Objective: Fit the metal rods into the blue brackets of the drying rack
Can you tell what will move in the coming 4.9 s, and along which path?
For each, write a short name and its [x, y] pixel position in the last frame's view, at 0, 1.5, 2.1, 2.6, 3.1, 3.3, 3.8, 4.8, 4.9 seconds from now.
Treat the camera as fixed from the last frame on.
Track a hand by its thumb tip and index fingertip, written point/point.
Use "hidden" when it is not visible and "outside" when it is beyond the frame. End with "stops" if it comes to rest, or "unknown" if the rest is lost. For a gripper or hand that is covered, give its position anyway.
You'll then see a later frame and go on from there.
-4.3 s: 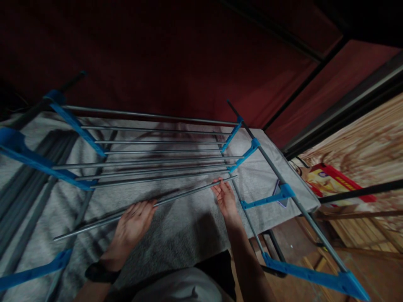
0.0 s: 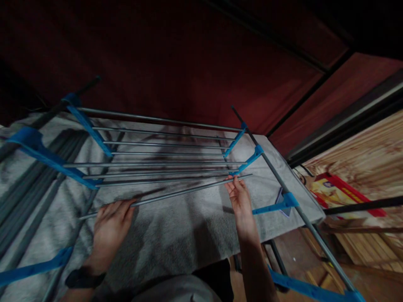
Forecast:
grey metal rod: [179, 192] [183, 180] [177, 178] [188, 173] [186, 171] [186, 168] [190, 161] [191, 153] [191, 153]
left hand: [132, 207]/[137, 203] [135, 200]/[140, 197] [129, 195]/[135, 190] [127, 192]/[141, 183] [130, 186]/[141, 174] [130, 180]/[140, 169] [131, 166]/[141, 156] [132, 158]/[143, 148] [131, 157]/[143, 148]
right hand: [234, 176]/[237, 181] [238, 157]/[240, 159] [239, 156]/[240, 156] [241, 161]/[244, 158] [241, 159]/[243, 157] stops

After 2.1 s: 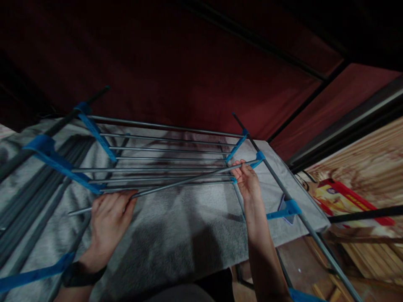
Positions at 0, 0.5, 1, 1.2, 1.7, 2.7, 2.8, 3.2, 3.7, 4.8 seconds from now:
grey metal rod: [179, 183] [190, 179] [189, 176] [189, 174] [192, 167] [194, 159] [194, 159] [194, 159] [189, 159] [195, 159]
left hand: [133, 200]/[138, 195] [131, 197]/[145, 188] [134, 191]/[145, 179] [134, 185]/[144, 174] [135, 171]/[146, 161] [137, 163]/[148, 154] [136, 163]/[148, 154] [135, 164]/[147, 155] [120, 169]/[128, 156] [64, 159]/[52, 145]
right hand: [240, 162]/[241, 162] [243, 166]/[246, 164] [242, 165]/[245, 163] [243, 164]/[244, 163] [243, 164]/[245, 161] [243, 163]/[245, 161] [244, 163]/[245, 161] [241, 163]/[242, 162] [222, 164]/[226, 162] [221, 164]/[227, 165]

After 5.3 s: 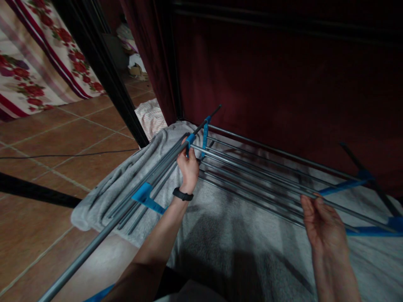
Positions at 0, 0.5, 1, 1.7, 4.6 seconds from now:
grey metal rod: [275, 180] [275, 180] [274, 180] [273, 179] [262, 175]
right hand: [314, 200]/[319, 205] [313, 198]/[318, 203] [318, 198]/[318, 196] [319, 198]/[324, 206] [329, 197]/[326, 205]

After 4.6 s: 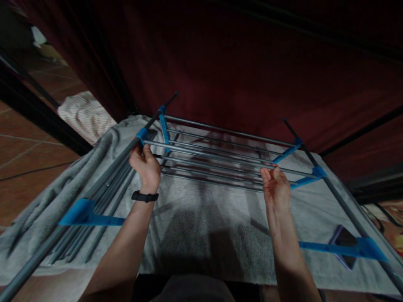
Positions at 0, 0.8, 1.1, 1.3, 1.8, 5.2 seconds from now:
left hand: [148, 145]/[146, 139] [151, 147]/[145, 135] [162, 161]/[147, 146] [175, 176]/[169, 160] [189, 203]/[202, 192] unknown
right hand: [276, 165]/[275, 172] [276, 166]/[274, 168] [264, 174]/[266, 173] [249, 188]/[250, 185] [235, 212]/[233, 209] [233, 214]/[229, 208]

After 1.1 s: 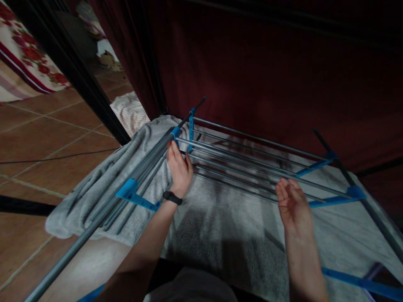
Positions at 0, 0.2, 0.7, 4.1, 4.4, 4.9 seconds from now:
grey metal rod: hidden hidden hidden hidden [134, 130] [180, 132]
left hand: [187, 157]/[176, 142] [195, 173]/[192, 157] [204, 201]/[217, 192] unknown
right hand: [287, 184]/[289, 183] [268, 196]/[270, 193] [250, 219]/[247, 215] stops

